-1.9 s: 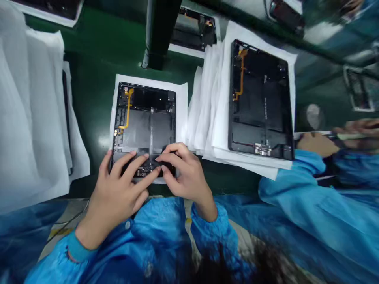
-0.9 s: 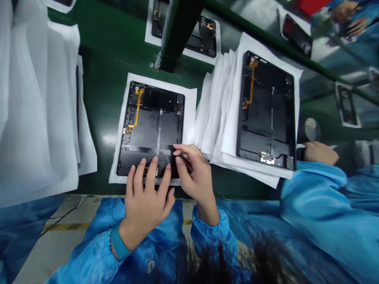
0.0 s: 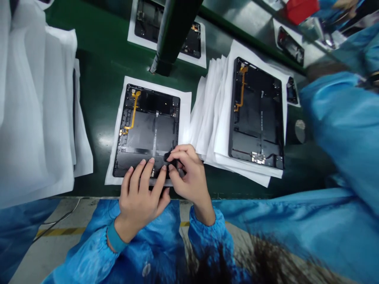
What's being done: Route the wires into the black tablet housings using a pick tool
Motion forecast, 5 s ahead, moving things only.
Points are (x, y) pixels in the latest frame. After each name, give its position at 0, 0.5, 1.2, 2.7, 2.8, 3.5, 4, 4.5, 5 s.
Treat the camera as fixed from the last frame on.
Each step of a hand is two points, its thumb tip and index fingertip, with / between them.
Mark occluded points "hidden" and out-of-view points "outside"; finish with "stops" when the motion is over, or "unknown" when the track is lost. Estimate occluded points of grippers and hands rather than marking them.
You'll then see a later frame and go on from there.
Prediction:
black pick tool: (181, 167) (201, 162) hidden (180, 169) (177, 167) (178, 170) (178, 170) (176, 172) (179, 166)
left hand: (165, 186)/(165, 167) (166, 186)/(165, 167) (166, 185)/(168, 166) (163, 185)/(164, 169) (164, 185)/(164, 170) (165, 184)/(165, 169) (167, 184)/(165, 169) (164, 185)/(165, 172) (149, 181)/(156, 172)
right hand: (173, 165)/(168, 163) (170, 167)/(169, 167) (180, 161)/(173, 150) (171, 169)/(165, 170) (169, 168)/(165, 168) (170, 170)/(167, 173) (170, 170)/(166, 172) (168, 169)/(164, 175) (170, 164)/(166, 171)

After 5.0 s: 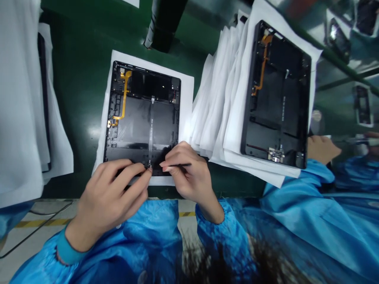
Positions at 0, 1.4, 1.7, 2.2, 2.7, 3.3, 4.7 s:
black pick tool: (177, 165) (173, 168) (172, 168) (174, 171) (183, 166) (185, 163) (195, 170)
left hand: (142, 180)/(150, 171) (139, 185)/(147, 179) (139, 184)/(147, 177) (139, 182)/(148, 177) (139, 182)/(149, 176) (140, 182)/(155, 169) (140, 181)/(161, 166)
right hand: (166, 162)/(161, 171) (161, 168)/(156, 173) (161, 167)/(156, 172) (163, 168)/(159, 176) (173, 164)/(169, 171) (175, 161)/(169, 168) (184, 166)/(177, 171)

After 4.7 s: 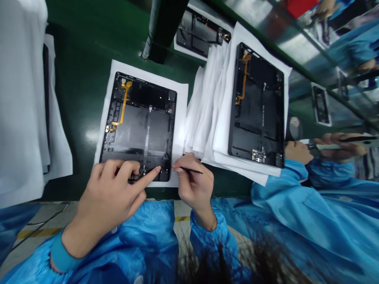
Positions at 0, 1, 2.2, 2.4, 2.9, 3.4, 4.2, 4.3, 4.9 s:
black pick tool: (189, 170) (186, 173) (182, 174) (183, 171) (180, 172) (184, 171) (181, 171) stops
right hand: (179, 166)/(172, 171) (177, 167)/(169, 170) (174, 170)/(168, 177) (175, 168)/(169, 172) (172, 170)/(164, 173) (174, 169)/(168, 172) (171, 168)/(165, 173) stops

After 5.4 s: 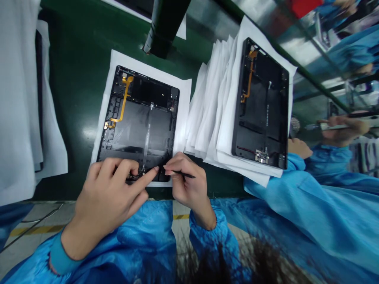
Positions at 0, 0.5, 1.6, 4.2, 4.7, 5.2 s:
black pick tool: (181, 173) (182, 171) (182, 171) (159, 185) (168, 183) (175, 180)
left hand: (142, 182)/(155, 169) (142, 183)/(155, 168) (138, 182)/(148, 173) unknown
right hand: (171, 169)/(164, 175) (172, 167)/(165, 172) (173, 167)/(165, 172) (157, 187)/(152, 181) (164, 178)/(154, 174) (166, 173)/(158, 172)

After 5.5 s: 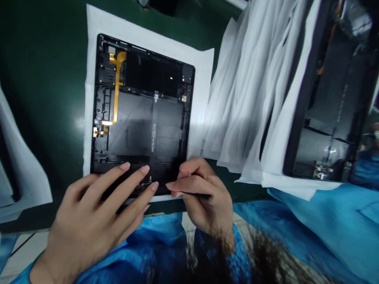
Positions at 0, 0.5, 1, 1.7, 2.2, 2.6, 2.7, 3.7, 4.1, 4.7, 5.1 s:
black pick tool: (191, 194) (202, 186) (211, 181) (208, 188) (212, 187) (211, 203) (199, 224) (134, 197) (122, 184) (127, 186) (124, 199)
right hand: (178, 184)/(167, 189) (187, 176)/(178, 182) (194, 178)/(189, 180) (192, 184)/(186, 190) (198, 183)/(191, 189) (191, 196)/(184, 199) (181, 213)/(174, 224) (120, 221)/(99, 227) (107, 210)/(94, 218) (110, 213)/(93, 227) (106, 226)/(87, 245)

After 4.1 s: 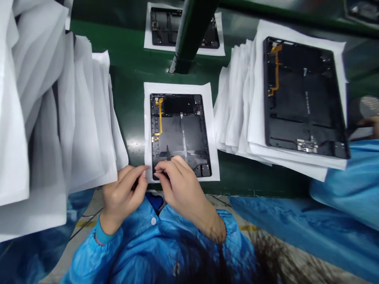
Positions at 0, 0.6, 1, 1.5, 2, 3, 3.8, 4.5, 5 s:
black pick tool: (169, 157) (173, 155) (173, 161) (171, 161) (177, 158) (176, 162) (176, 163) (178, 162) (174, 163)
left hand: (142, 173)/(148, 169) (151, 176)/(154, 171) (151, 177)/(155, 178) (154, 179)/(155, 179) (152, 180)/(157, 181) (154, 179)/(159, 177) (154, 180)/(158, 180) (150, 179)/(158, 178) (150, 181)/(158, 178)
right hand: (161, 171)/(155, 174) (164, 171)/(158, 174) (162, 177)/(157, 178) (165, 175)/(158, 178) (166, 176)/(160, 175) (166, 178)/(162, 182) stops

